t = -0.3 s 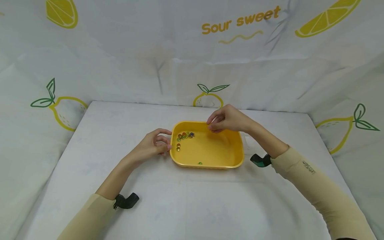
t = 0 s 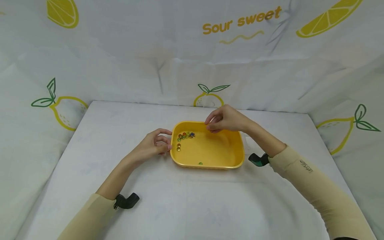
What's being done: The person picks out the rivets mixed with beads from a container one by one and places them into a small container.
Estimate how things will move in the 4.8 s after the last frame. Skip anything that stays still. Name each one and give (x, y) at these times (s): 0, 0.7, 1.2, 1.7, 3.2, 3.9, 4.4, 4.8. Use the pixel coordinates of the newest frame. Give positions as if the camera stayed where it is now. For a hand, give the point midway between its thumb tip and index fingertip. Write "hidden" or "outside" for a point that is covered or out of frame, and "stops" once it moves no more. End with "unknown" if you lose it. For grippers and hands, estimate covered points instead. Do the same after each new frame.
right hand: (212, 127) (205, 131) (202, 134) (199, 136) (199, 138) (200, 141) (199, 144) (201, 141)

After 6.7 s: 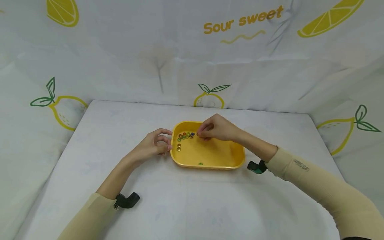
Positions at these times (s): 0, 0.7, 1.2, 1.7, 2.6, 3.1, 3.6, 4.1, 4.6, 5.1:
small metal rivet: (197, 134) (205, 130) (214, 128) (227, 127) (250, 128) (257, 130) (257, 134) (257, 135) (256, 136) (249, 143)
right hand: (203, 136) (212, 131) (220, 131) (233, 129) (257, 130) (264, 133) (266, 135) stops

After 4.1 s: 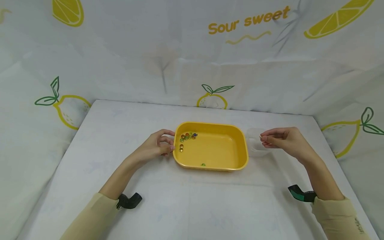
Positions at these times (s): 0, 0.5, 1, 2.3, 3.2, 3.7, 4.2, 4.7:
small metal rivet: (260, 137) (260, 137) (253, 144) stops
right hand: (269, 138) (268, 138) (268, 138) (261, 131) (247, 127) (238, 126) (230, 128) (222, 129)

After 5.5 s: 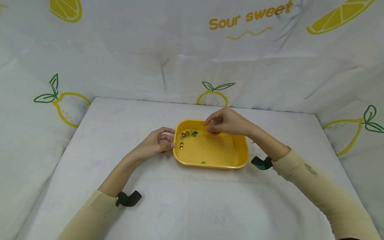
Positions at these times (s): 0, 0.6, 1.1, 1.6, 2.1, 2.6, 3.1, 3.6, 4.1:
right hand: (212, 129) (206, 130) (202, 134) (199, 137) (199, 138) (199, 138) (200, 141) (201, 142) (201, 138)

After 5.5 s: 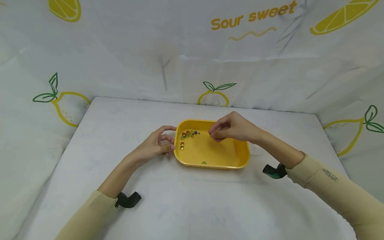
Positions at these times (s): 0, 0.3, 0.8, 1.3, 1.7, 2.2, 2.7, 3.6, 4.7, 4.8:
small metal rivet: (210, 135) (213, 134) (224, 132) (234, 130) (242, 130) (256, 130) (261, 136) (261, 141) stops
right hand: (217, 135) (220, 135) (230, 133) (240, 131) (249, 131) (263, 132) (270, 136) (268, 139) stops

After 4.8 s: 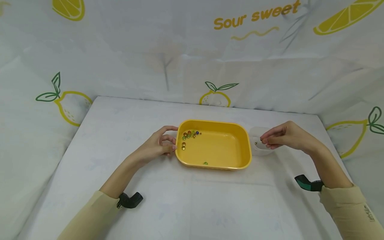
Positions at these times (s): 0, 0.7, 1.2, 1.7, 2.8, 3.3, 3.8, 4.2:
right hand: (268, 141) (269, 138) (265, 129) (251, 126) (224, 126) (217, 127) (211, 130) (208, 132)

